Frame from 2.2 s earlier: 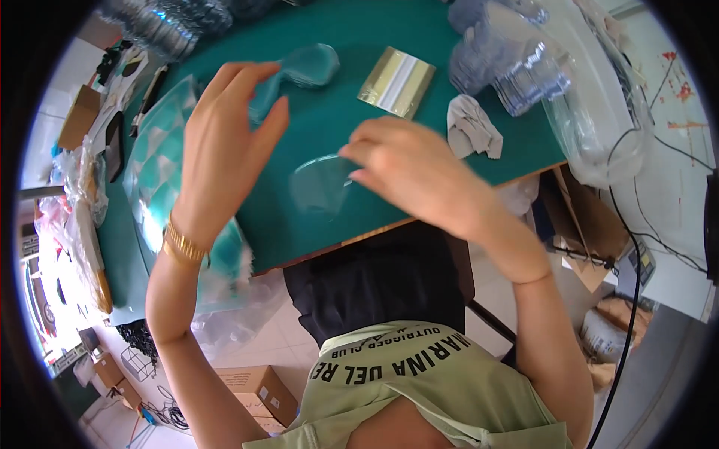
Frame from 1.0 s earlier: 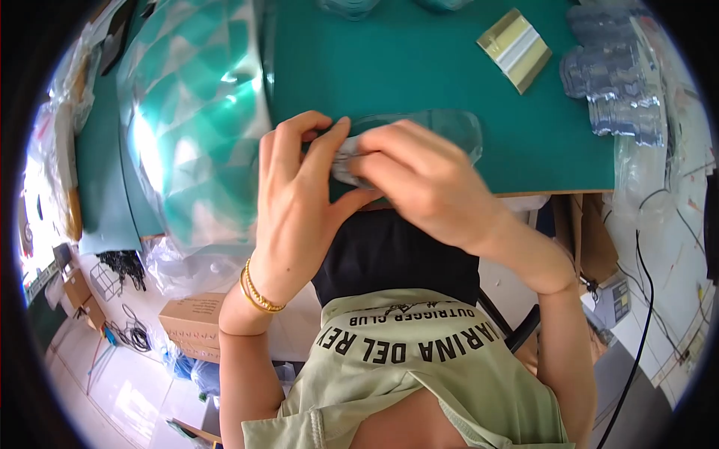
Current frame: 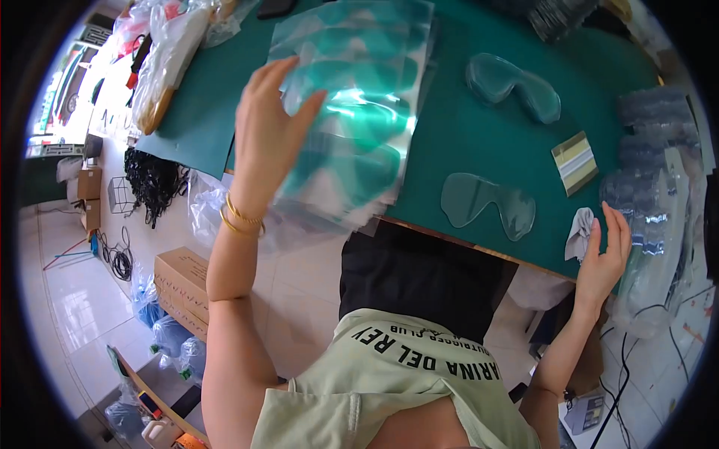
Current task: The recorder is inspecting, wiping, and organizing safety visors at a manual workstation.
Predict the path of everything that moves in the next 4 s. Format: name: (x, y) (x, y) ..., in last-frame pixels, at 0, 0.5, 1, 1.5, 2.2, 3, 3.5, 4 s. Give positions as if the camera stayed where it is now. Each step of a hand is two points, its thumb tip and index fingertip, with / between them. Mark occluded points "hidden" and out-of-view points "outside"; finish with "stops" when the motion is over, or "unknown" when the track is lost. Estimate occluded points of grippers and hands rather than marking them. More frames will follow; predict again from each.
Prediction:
clear film backing sheet: (346, 112) (340, 106) (322, 117) (332, 118) (352, 100) stops
visor-shaped protective film: hidden hidden hidden (324, 33) (484, 187) (493, 202) stops
left hand: (324, 99)/(295, 59) (256, 93)/(244, 82) (258, 97)/(274, 100) (294, 109)/(303, 98) (429, 157)/(429, 155) (446, 194)/(444, 171) (441, 194)/(436, 162) (440, 192)/(433, 160)
right hand: (603, 223)/(607, 208) (331, 182)/(319, 126) (343, 162)/(337, 130) (376, 33)/(379, 31) (494, 224)/(525, 188) (536, 213)/(532, 223) stops

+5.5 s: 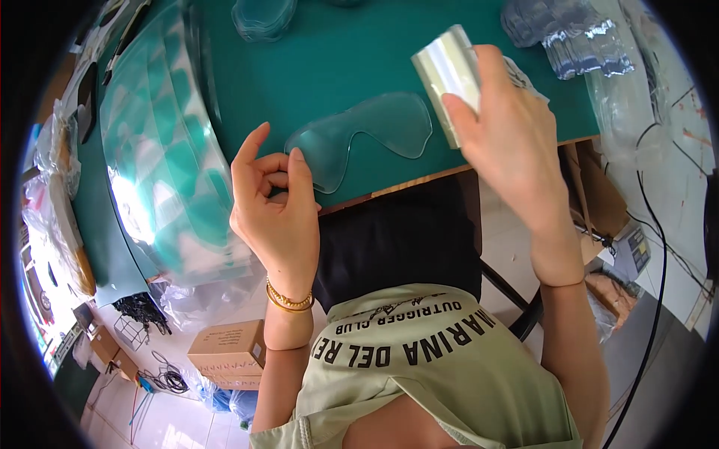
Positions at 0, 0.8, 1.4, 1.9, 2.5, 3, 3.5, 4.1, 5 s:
white wiping cloth: (521, 79) (521, 79) (521, 79) (521, 79) (521, 79) (521, 79) (455, 103) (304, 167) (519, 109)
gold and silver squeegee card: (449, 84) (363, 93) (314, 137) (439, 38) (456, 6) stops
clear visor lens: (359, 127) (359, 127) (359, 127) (359, 127) (327, 32) outside hidden hidden hidden
clear visor lens: hidden hidden hidden hidden (574, 1) (362, 120) stops
visor-shaped protective film: (359, 127) (335, 141) hidden hidden hidden hidden hidden hidden hidden
left hand: (296, 156)/(269, 128) (301, 156)/(260, 124) (284, 202)/(251, 167) (325, 233)/(318, 196) (304, 53)/(292, 24) (288, 5)/outside (336, 191)/(292, 131) (332, 189)/(297, 137) (191, 159)/(158, 134)
right hand: (452, 96)/(473, 64) (373, 104)/(400, 83) (329, 152)/(346, 120) (453, 36)/(448, 29) (610, 18)/outside (385, 118)/(373, 95) (462, 97)/(462, 79) (335, 168)/(334, 158) (527, 93)/(526, 87)

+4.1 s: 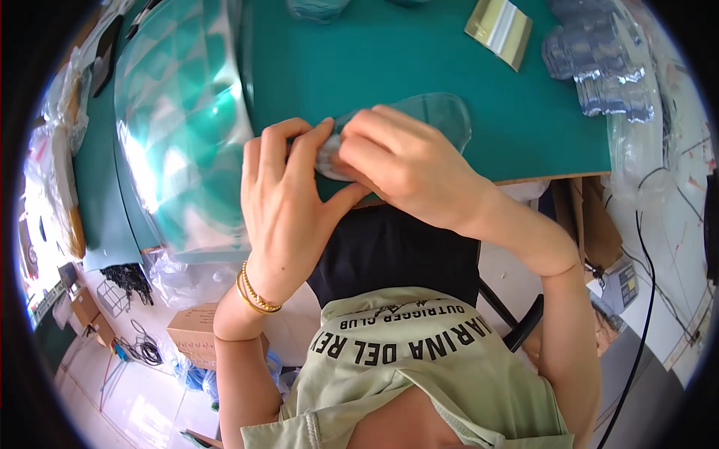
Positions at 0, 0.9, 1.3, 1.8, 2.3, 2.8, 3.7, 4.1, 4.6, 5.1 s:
white wiping cloth: (330, 157) (540, 133) (555, 124) stops
clear film backing sheet: (182, 129) (182, 129) (205, 118) (180, 127) (213, 109) (189, 118) stops
visor-shaped protective film: hidden hidden hidden (106, 61) outside (199, 114) (402, 127) stops
left hand: (352, 184)/(328, 125) (212, 130)/(180, 98) (129, 99)/(130, 92) (106, 99)/(97, 46) (135, 95)/(124, 70) (121, 153)/(141, 98) (333, 152)/(330, 142) (334, 153)/(313, 120) (333, 151)/(309, 114) (332, 149)/(306, 113)
right hand: (360, 163)/(362, 153) (551, 121)/(550, 115) (460, 29)/(444, 4) (86, 51)/(99, 30) unknown

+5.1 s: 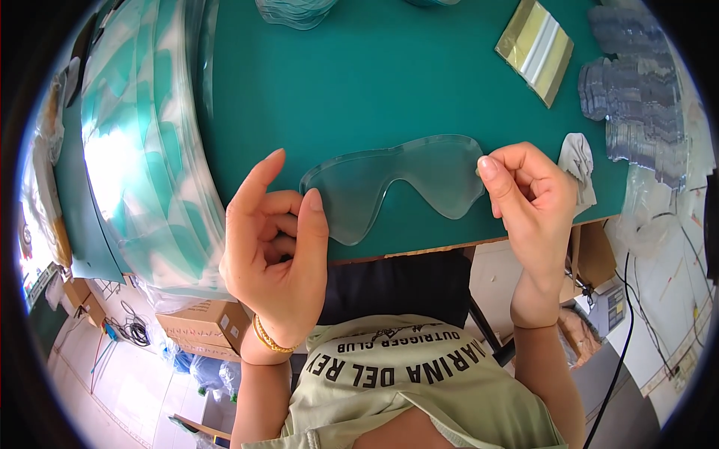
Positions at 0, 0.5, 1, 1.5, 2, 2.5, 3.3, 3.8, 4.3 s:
gold and silver squeegee card: (534, 51) (534, 51) (502, 50) (468, 137) (489, 138) (414, 124) (468, 122) (415, 102) (361, 127)
visor-shaped protective film: (394, 171) (394, 172) (394, 166) (392, 165) (400, 167) (360, 184) (392, 169) (363, 177) (338, 202)
left hand: (310, 199)/(276, 155) (314, 196)/(284, 155) (314, 191)/(285, 150) (309, 188)/(282, 147) (320, 199)/(280, 143) (308, 203)/(254, 149) (307, 210)/(257, 152) (308, 216)/(267, 159) (319, 210)/(271, 146)
right hand: (484, 160)/(484, 176) (539, 110)/(542, 109) (518, 61)/(555, 40) (476, 167)/(507, 128) (493, 156)/(514, 125) (447, 144)/(477, 121) (478, 139)/(502, 126) (431, 111)/(461, 96) (373, 161)/(405, 126)

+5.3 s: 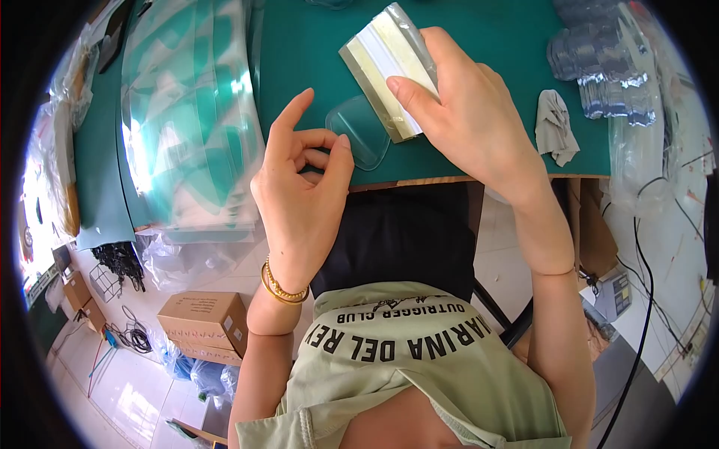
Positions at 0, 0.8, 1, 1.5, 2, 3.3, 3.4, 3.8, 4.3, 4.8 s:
white wiping cloth: (555, 127) (555, 127) (555, 127) (555, 127) (555, 127) (385, 97) (356, 148) (338, 138) (441, 101) (565, 128)
gold and silver squeegee card: (390, 72) (349, 118) (448, 34) (490, 11) stops
clear visor lens: (366, 121) (366, 121) (366, 121) (399, 104) outside hidden hidden hidden hidden hidden
clear visor lens: hidden hidden hidden hidden (631, 35) (400, 111) stops
left hand: (341, 143)/(313, 97) (319, 171)/(297, 129) (299, 203)/(293, 169) (386, 124)/(374, 89) outside (358, 166)/(333, 105) (357, 167)/(334, 106) (359, 169)/(336, 108) (356, 163)/(333, 104) (162, 105)/(125, 89)
right hand: (398, 84)/(421, 66) (365, 126)/(393, 104) (460, 35)/(458, 26) (659, 70)/(656, 50) (652, 73)/(648, 48) (397, 111)/(400, 105) (379, 141)/(381, 135) (378, 138)/(378, 133) (455, 102)/(462, 100) (581, 106)/(577, 90)

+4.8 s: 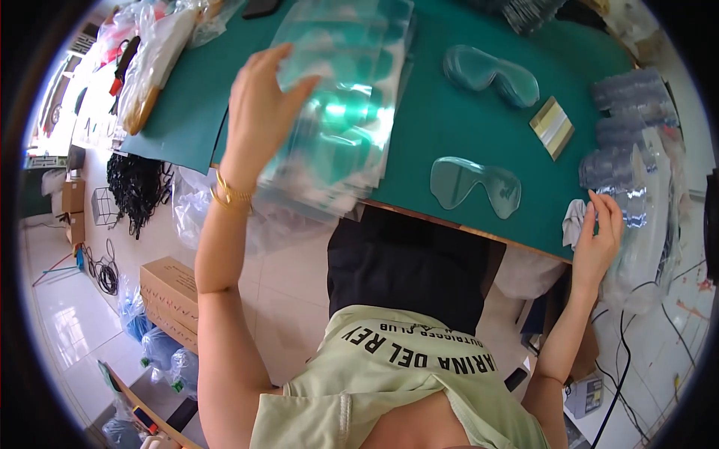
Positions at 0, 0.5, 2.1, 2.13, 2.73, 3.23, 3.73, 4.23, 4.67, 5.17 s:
gold and silver squeegee card: (552, 127) (552, 127) (552, 127) (552, 127) (552, 127) (552, 127) (552, 127) (552, 127) (546, 129) (526, 177)
clear film backing sheet: (335, 107) (323, 103) (221, 86) stops
visor-shaped protective film: hidden hidden (452, 132) (474, 149) (489, 199) (477, 181) (470, 187) (476, 180) (479, 179) (473, 177)
left hand: (314, 80)/(289, 45) (282, 38)/(281, 35) (397, 99)/(407, 94) (414, 128)/(415, 121) (438, 198)/(438, 183) (430, 176)/(425, 147) unknown
right hand: (593, 205)/(594, 193) (391, 51)/(386, 43) (486, 155)/(507, 131) (505, 177)/(539, 144) (539, 197)/(535, 203) (519, 185)/(518, 195) (518, 186)/(519, 197) (518, 187)/(518, 196) (558, 131)/(575, 131) (528, 180)/(540, 164)

